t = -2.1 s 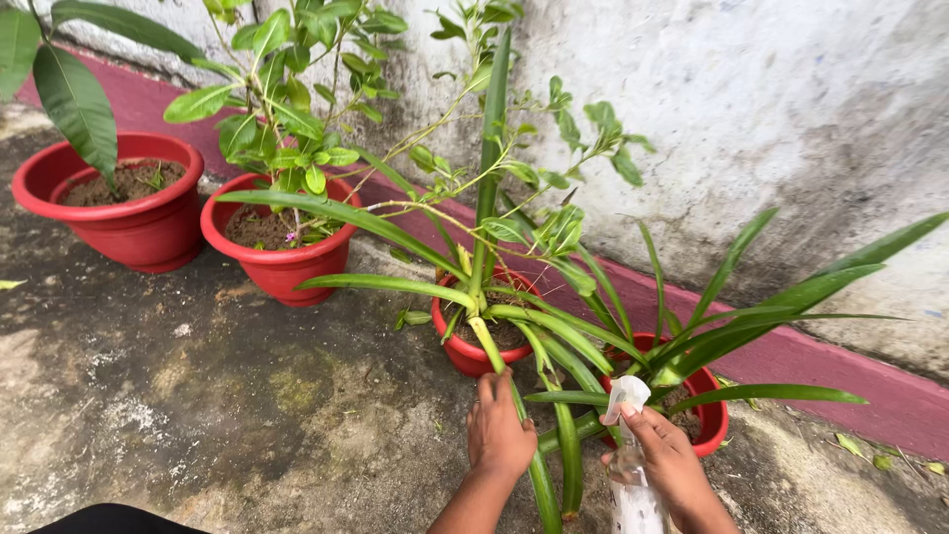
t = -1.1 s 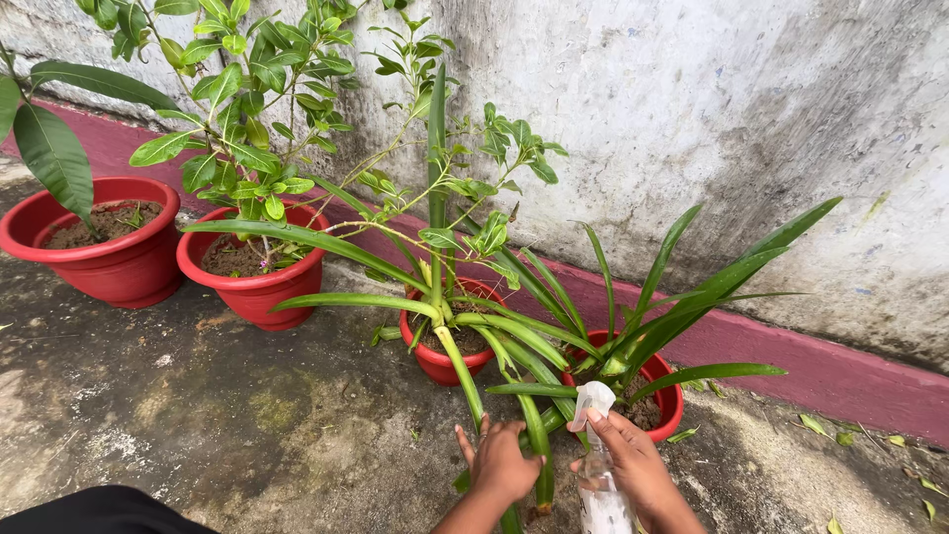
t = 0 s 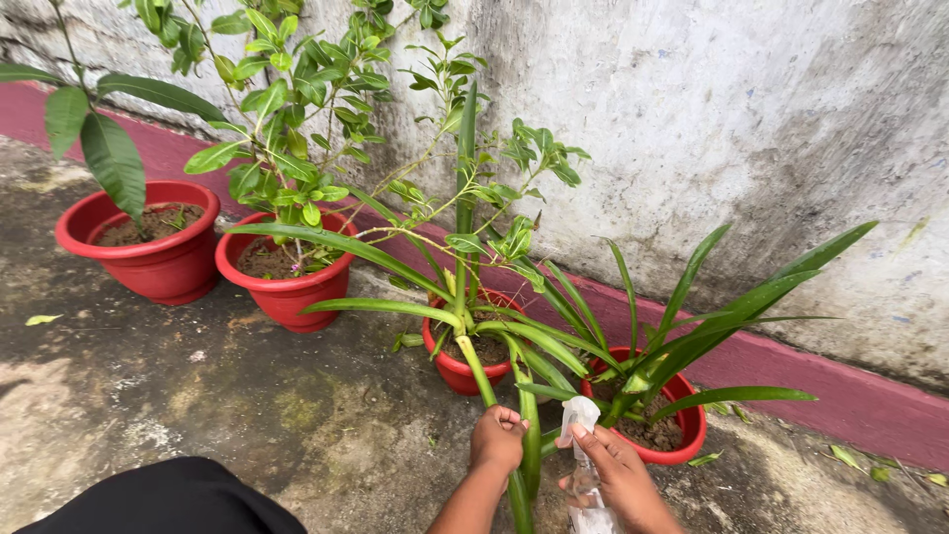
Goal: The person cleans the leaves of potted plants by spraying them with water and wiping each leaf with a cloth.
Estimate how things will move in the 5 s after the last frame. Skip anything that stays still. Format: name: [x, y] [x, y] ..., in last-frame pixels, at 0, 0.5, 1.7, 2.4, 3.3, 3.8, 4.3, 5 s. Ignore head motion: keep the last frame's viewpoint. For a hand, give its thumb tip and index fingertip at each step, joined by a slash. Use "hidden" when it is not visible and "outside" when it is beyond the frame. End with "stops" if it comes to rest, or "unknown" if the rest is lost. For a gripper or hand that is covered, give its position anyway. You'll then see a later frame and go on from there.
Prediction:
clear spray bottle with white nozzle: [586, 484] [575, 496] [591, 526] [595, 509] [588, 498] [588, 498] [581, 499] [564, 475]
left hand: [527, 422]/[518, 422] [520, 388]/[515, 384] [551, 414]/[533, 361] [552, 414]/[533, 362] [550, 418]/[531, 366] [553, 423]/[528, 372] [539, 404]/[530, 388] [530, 393]/[527, 380]
right hand: [578, 427]/[564, 442] [562, 440]/[546, 446] [578, 480]/[573, 477] [587, 454]/[580, 442] [580, 440]/[572, 433] [579, 436]/[574, 435] [569, 439]/[567, 448] [555, 424]/[554, 426]

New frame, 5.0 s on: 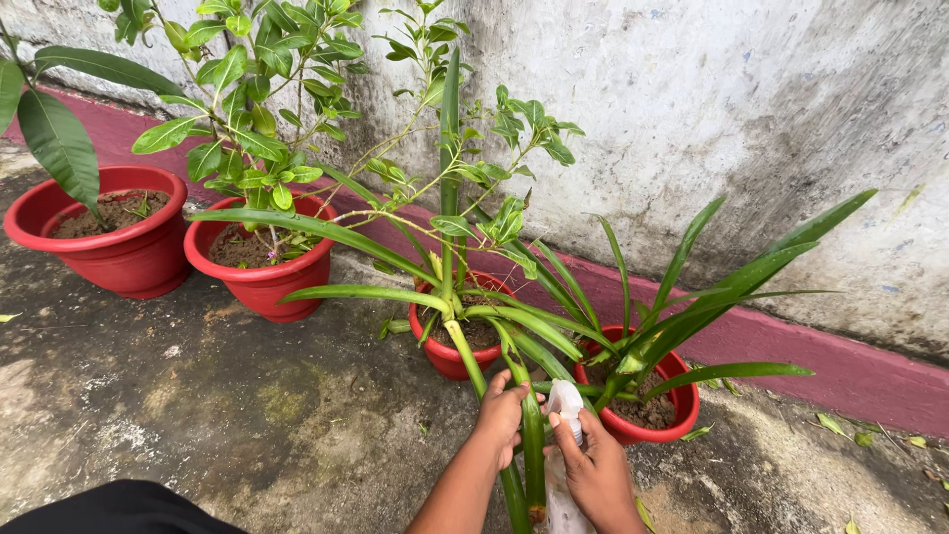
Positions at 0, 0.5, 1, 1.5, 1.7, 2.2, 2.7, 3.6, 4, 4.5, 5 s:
clear spray bottle with white nozzle: [564, 473] [550, 453] [543, 435] [542, 418] [536, 411] [551, 408] [593, 406] [679, 386] [628, 381] [622, 383] [605, 376]
left hand: [525, 387]/[521, 372] [516, 381]/[507, 354] [505, 361]/[503, 345] [494, 353]/[500, 342] [490, 347]/[496, 337] [490, 345]/[481, 334] [541, 346]/[528, 346] [541, 322]/[540, 320] [532, 333]/[533, 330] [528, 324]/[532, 319] [530, 345]/[531, 339]
right hand: [553, 421]/[552, 421] [543, 406]/[542, 402] [536, 384]/[535, 388] [537, 370]/[534, 375] [531, 367]/[527, 368] [557, 358]/[549, 357] [603, 355]/[591, 353] [656, 302]/[647, 326] [592, 323]/[575, 332] [567, 322]/[553, 321] [550, 320]/[544, 327]

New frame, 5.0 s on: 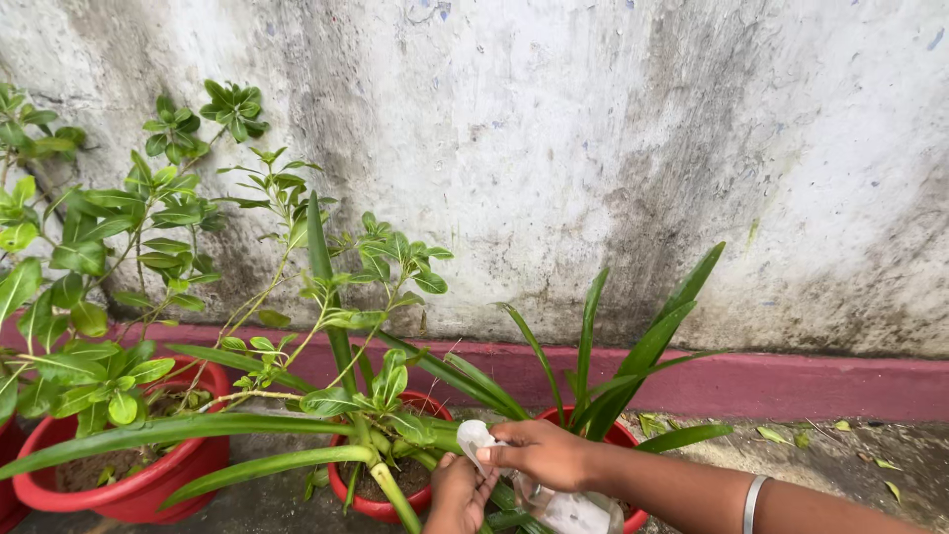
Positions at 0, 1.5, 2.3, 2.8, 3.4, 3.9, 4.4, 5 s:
clear spray bottle with white nozzle: [549, 497] [580, 475] [574, 470] [559, 467] [552, 464] [540, 465] [533, 462] [540, 457]
left hand: [474, 455]/[474, 446] [469, 445]/[472, 435] [467, 441]/[469, 435] [467, 441]/[472, 433] [466, 440]/[469, 434] [454, 442]/[463, 433] [448, 442]/[458, 434] [446, 440]/[457, 434]
right hand: [477, 453]/[475, 454] [512, 432]/[523, 439] [504, 426]/[526, 444] [491, 427]/[519, 450] [481, 423]/[498, 427] [473, 425]/[483, 429] [462, 423]/[497, 445] [468, 416]/[490, 438]

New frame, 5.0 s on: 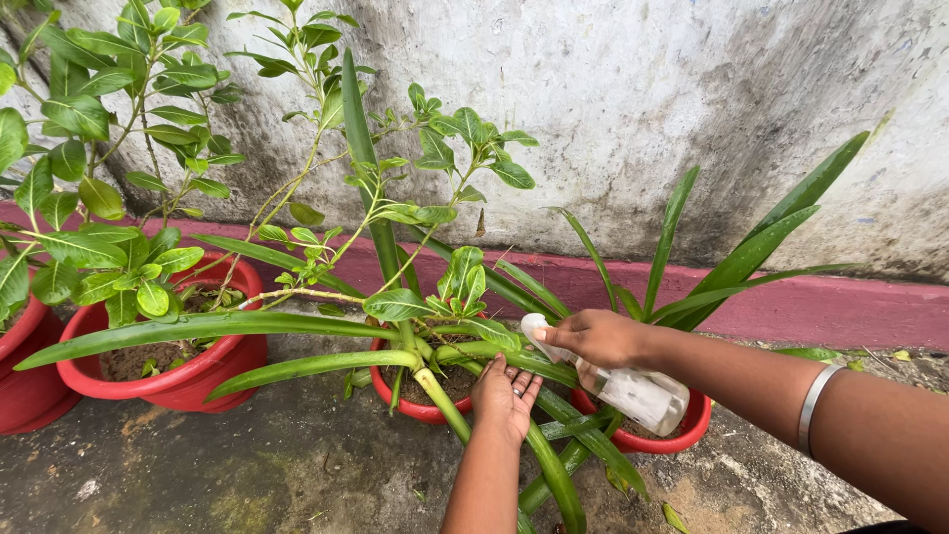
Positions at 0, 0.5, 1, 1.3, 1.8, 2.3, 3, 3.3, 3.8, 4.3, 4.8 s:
clear spray bottle with white nozzle: [615, 381] [593, 382] [601, 379] [599, 374] [587, 371] [564, 369] [555, 370] [551, 375] [572, 369] [604, 373] [642, 367]
left hand: [498, 356]/[508, 350] [497, 355]/[508, 350] [485, 353]/[506, 349] [482, 352]/[506, 347] [479, 348]/[508, 349] [460, 348]/[501, 355] [458, 354]/[502, 345] [455, 358]/[500, 350] [455, 354]/[499, 350] [460, 351]/[505, 350] [507, 337]/[523, 343]
right hand: [535, 332]/[554, 357] [526, 324]/[529, 350] [530, 326]/[535, 344] [532, 319]/[533, 345] [523, 314]/[527, 321] [496, 317]/[507, 321] [484, 317]/[497, 325] [475, 332]/[482, 332] [507, 318]/[513, 343] [532, 327]/[543, 341] [574, 312]/[585, 336]

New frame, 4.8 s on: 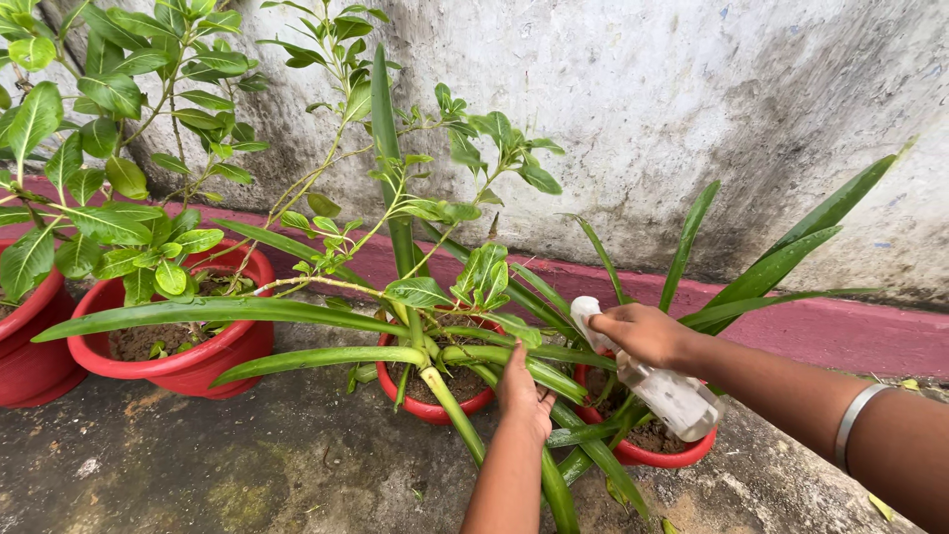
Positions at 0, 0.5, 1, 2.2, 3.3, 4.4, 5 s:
clear spray bottle with white nozzle: [655, 380] [697, 381] [706, 403] [706, 410] [745, 428] [732, 411] [733, 408]
left hand: [518, 341]/[532, 348] [564, 340]/[574, 338] [554, 351]/[565, 352] [536, 356]/[546, 362] [594, 372]/[595, 361] [471, 366]/[463, 368] [413, 373]/[402, 361]
right hand: [589, 320]/[597, 344] [633, 313]/[635, 335] [642, 337]/[628, 356] [655, 301]/[601, 346] [647, 351]/[653, 364] [635, 339]/[644, 350] [642, 341]/[652, 337]

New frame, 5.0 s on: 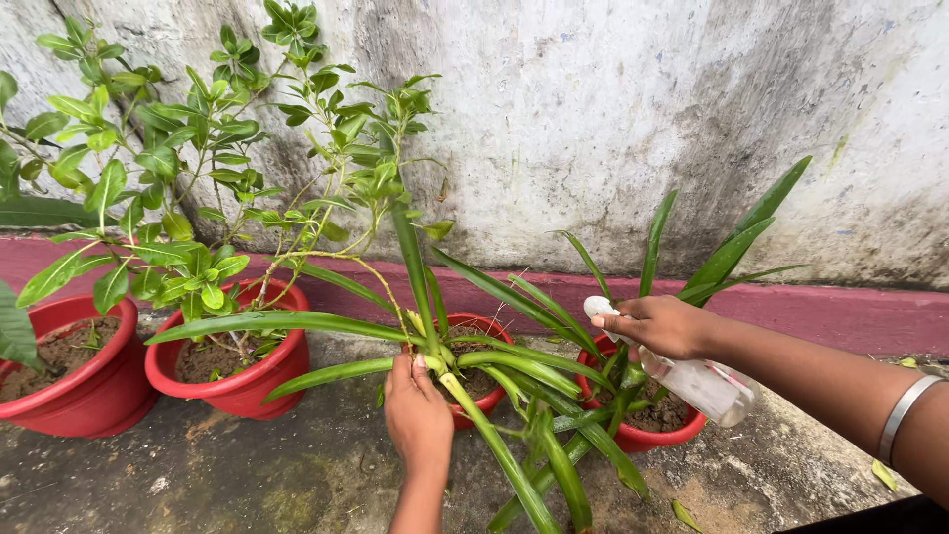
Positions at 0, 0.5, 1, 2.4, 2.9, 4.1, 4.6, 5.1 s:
clear spray bottle with white nozzle: [682, 371] [680, 374] [672, 376] [640, 377] [649, 381] [711, 377] [711, 377] [703, 368]
left hand: [418, 362]/[410, 354] [392, 399]/[386, 391] [445, 419]/[441, 416] [568, 355]/[571, 356] [569, 354]/[564, 347] stops
right hand: [599, 321]/[617, 323] [591, 325]/[613, 330] [580, 331]/[604, 340] [560, 331]/[588, 341] [569, 333]/[589, 347] [624, 346]/[642, 374] [637, 338]/[655, 373] [625, 327]/[647, 353]

